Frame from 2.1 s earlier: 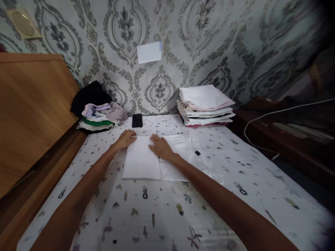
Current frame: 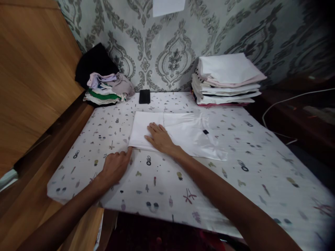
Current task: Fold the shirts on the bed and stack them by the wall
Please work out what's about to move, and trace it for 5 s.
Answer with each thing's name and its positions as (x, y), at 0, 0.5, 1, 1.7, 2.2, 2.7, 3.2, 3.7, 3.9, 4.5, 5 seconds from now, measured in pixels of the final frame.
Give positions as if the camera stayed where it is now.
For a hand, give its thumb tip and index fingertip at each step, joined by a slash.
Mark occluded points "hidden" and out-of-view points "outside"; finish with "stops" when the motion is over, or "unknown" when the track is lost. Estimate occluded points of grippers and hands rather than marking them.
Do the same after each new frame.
white shirt: (175, 134) (172, 133) (171, 133) (186, 136) (194, 132) (195, 133) (198, 133) (192, 137) (190, 136) (194, 136) (195, 139)
left hand: (122, 159)/(131, 148) (125, 150)/(126, 147) (142, 126)/(134, 128) (198, 123)/(198, 119) (215, 127)/(211, 119) (219, 130)/(214, 122) (223, 140)/(219, 130) (195, 130)/(193, 123) (187, 119)/(184, 113) (199, 145)/(198, 133) (184, 138)/(177, 133)
right hand: (145, 136)/(147, 128) (146, 135)/(146, 128) (168, 111)/(160, 109) (205, 113)/(186, 108) (231, 113)/(209, 106) (238, 115)/(216, 111) (239, 114)/(227, 112) (195, 121)/(193, 118) (195, 124)/(193, 119) (196, 125)/(192, 121) (196, 119)/(195, 110)

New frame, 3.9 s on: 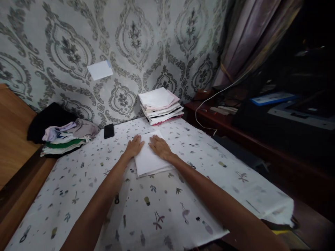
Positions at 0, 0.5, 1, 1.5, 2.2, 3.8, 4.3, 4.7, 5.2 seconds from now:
white shirt: (151, 155) (151, 155) (154, 157) (150, 161) (164, 96) (157, 98) stops
black shirt: (51, 118) (51, 118) (51, 118) (51, 118) (51, 118) (55, 117) (54, 117) (48, 119) (72, 178)
left hand: (143, 141)/(141, 137) (154, 162)/(152, 152) (140, 161)/(136, 157) (130, 157)/(131, 154) (147, 101)/(144, 93) (57, 126)/(58, 123) (54, 126)/(51, 126) (18, 111)/(22, 110) (108, 183)/(111, 183)
right hand: (149, 144)/(148, 140) (150, 144)/(148, 142) (150, 139)/(147, 133) (161, 143)/(161, 141) (181, 90)/(179, 87) (137, 141)/(125, 130) unknown

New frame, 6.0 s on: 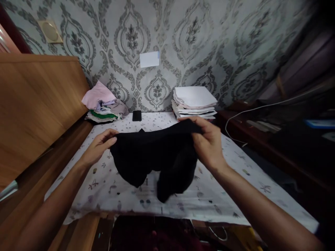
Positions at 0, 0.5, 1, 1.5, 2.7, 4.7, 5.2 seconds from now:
black shirt: (156, 153) (199, 177) (170, 168) (160, 171) (152, 145) (153, 150) (158, 140)
left hand: (118, 140)/(121, 137) (136, 159)/(139, 152) (112, 125)/(111, 126) (130, 145)/(126, 140) (118, 121)/(116, 122) unknown
right hand: (185, 126)/(178, 122) (226, 132)/(209, 128) (208, 135)/(204, 141) (174, 149)/(175, 147) (172, 110)/(169, 107) (215, 178)/(211, 178) (207, 181)/(205, 183)

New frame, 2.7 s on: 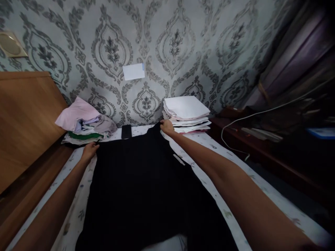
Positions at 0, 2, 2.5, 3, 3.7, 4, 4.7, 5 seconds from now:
black shirt: (142, 188) (145, 189) (148, 189) (148, 193) (147, 199) (144, 190) (140, 187) (143, 192)
right hand: (163, 124)/(160, 122) (237, 235)/(227, 224) (229, 245)/(223, 240) outside/(223, 248) outside unknown

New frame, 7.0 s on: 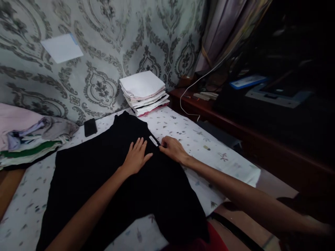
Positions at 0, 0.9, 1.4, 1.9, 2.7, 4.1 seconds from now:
black shirt: (118, 174) (113, 176) (111, 176) (109, 179) (102, 179) (122, 169)
left hand: (151, 153)/(147, 142) (153, 156)/(152, 145) (158, 162)/(163, 157) (165, 159)/(168, 153) (173, 168)/(169, 152) (77, 158)/(77, 151)
right hand: (161, 146)/(162, 147) (165, 154)/(163, 152) (172, 147)/(172, 148) (173, 155)/(174, 154) outside/(193, 238) (133, 125)/(132, 124)

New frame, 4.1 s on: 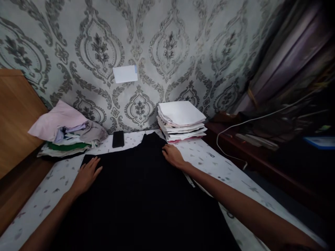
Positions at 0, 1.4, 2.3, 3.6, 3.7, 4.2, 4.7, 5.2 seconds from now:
black shirt: (141, 199) (142, 216) (143, 228) (145, 220) (145, 222) (145, 219) (138, 218) (137, 218)
left hand: (100, 167)/(100, 159) (80, 174)/(86, 170) (153, 187)/(163, 179) (155, 175)/(156, 168) (157, 168)/(156, 161) (123, 171)/(118, 159) (89, 170)/(89, 164) (80, 165)/(78, 165)
right hand: (162, 150)/(160, 148) (174, 170)/(169, 165) (176, 179)/(171, 164) (174, 164)/(170, 164) (166, 158)/(162, 155) (158, 157)/(160, 149) stops

